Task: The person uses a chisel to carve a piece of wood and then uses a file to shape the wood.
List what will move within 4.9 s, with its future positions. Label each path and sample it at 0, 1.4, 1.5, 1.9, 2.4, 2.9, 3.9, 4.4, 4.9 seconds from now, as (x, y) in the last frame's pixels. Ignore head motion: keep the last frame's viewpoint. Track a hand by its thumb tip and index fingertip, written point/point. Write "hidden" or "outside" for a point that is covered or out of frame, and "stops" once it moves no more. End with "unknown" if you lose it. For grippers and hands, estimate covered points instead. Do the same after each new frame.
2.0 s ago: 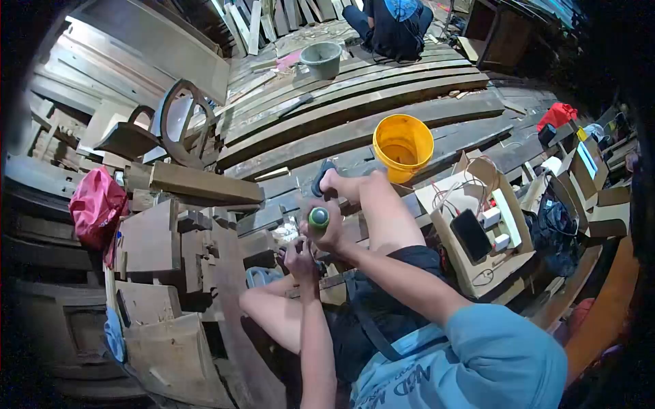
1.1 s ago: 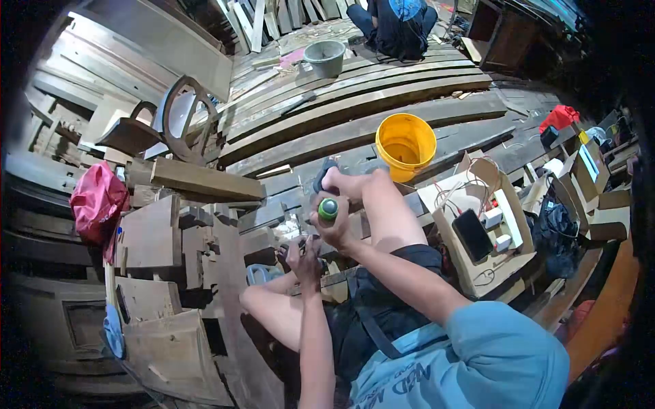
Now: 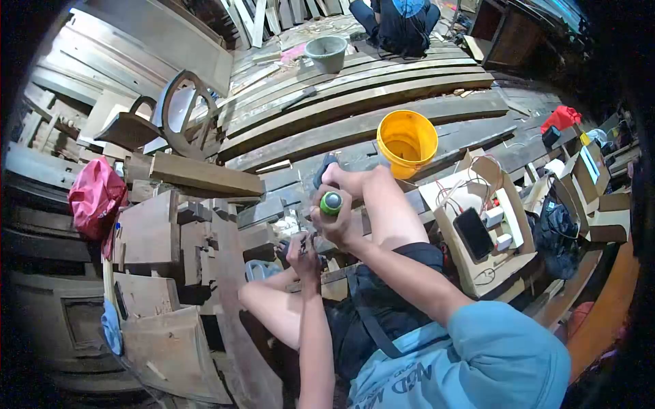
green-handled chisel: (330, 204) (324, 212) (326, 209) (323, 208) (319, 214) stops
right hand: (311, 207)/(321, 210) (308, 214)/(318, 214) (308, 213)/(318, 214) (307, 210)/(316, 212) (300, 216)/(311, 214) (303, 216)/(312, 215) (298, 223)/(310, 218) (295, 221)/(307, 219) (300, 217)/(310, 214)

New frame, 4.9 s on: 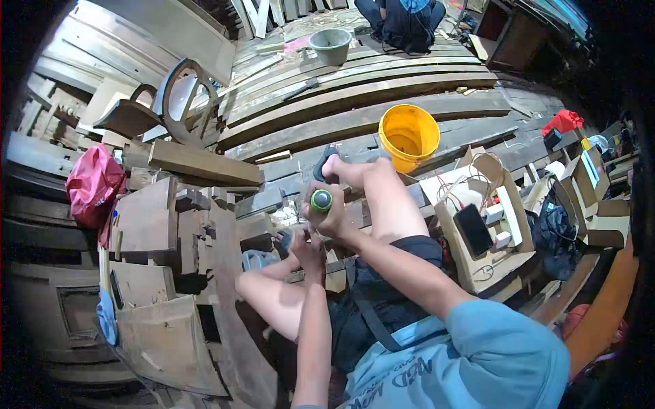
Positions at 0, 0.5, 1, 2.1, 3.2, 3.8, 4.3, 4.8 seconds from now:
green-handled chisel: (320, 201) (320, 208) (324, 206) (332, 192) (319, 203) (321, 202) (316, 203) (313, 206)
left hand: (312, 228)/(311, 230) (312, 225)/(310, 231) (309, 226)/(311, 233) (299, 228)/(299, 223) (307, 239)/(310, 228) (310, 241)/(311, 227) (308, 234)/(308, 226) (309, 231)/(305, 225)
right hand: (302, 205)/(312, 202) (299, 214)/(310, 210) (306, 209)/(313, 209) (315, 193)/(323, 193) (302, 208)/(307, 202) (301, 207)/(313, 203) (298, 211)/(302, 198) (297, 212)/(307, 206)

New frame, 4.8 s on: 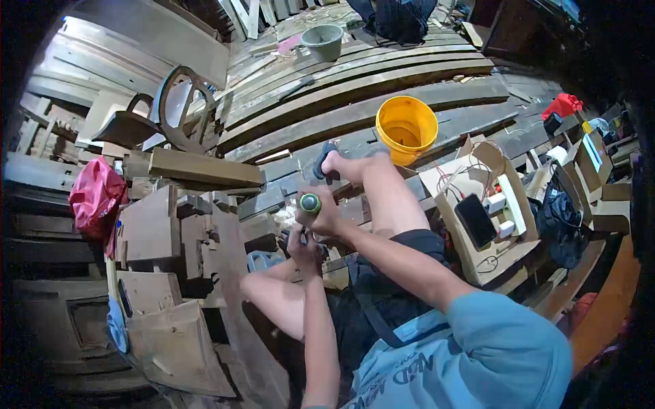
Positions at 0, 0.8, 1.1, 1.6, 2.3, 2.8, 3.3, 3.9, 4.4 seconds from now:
green-handled chisel: (309, 206) (312, 201) (311, 207) (312, 211) (323, 191) (311, 209) (314, 204) (311, 211) (316, 206)
right hand: (293, 213)/(303, 205) (291, 209)/(304, 205) (296, 216)/(305, 210) (297, 217)/(306, 212) (303, 199)/(314, 198) (296, 214)/(307, 209) (299, 210)/(308, 206) (293, 221)/(304, 212) (297, 217)/(306, 209)

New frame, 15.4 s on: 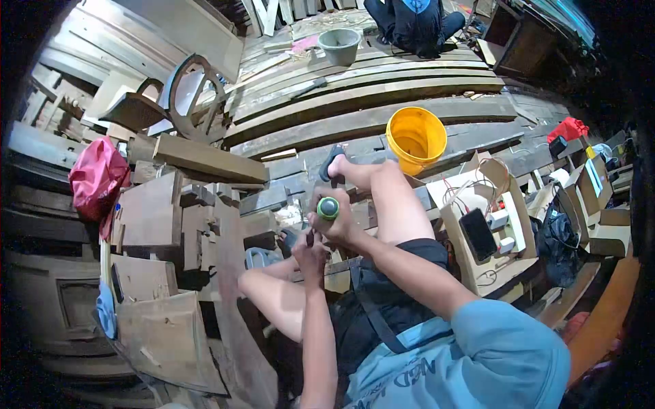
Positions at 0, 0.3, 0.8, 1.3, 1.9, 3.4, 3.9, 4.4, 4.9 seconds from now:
green-handled chisel: (327, 210) (326, 210) (325, 211) (329, 206) (329, 201) (333, 207) (331, 206) (341, 195) (337, 204)
right hand: (308, 218)/(319, 212) (308, 217)/(316, 211) (308, 217)/(318, 213) (308, 212)/(319, 208) (308, 213)/(319, 209) (316, 212)/(326, 212) (311, 214)/(320, 209) (320, 202)/(331, 202) (317, 209)/(326, 208)

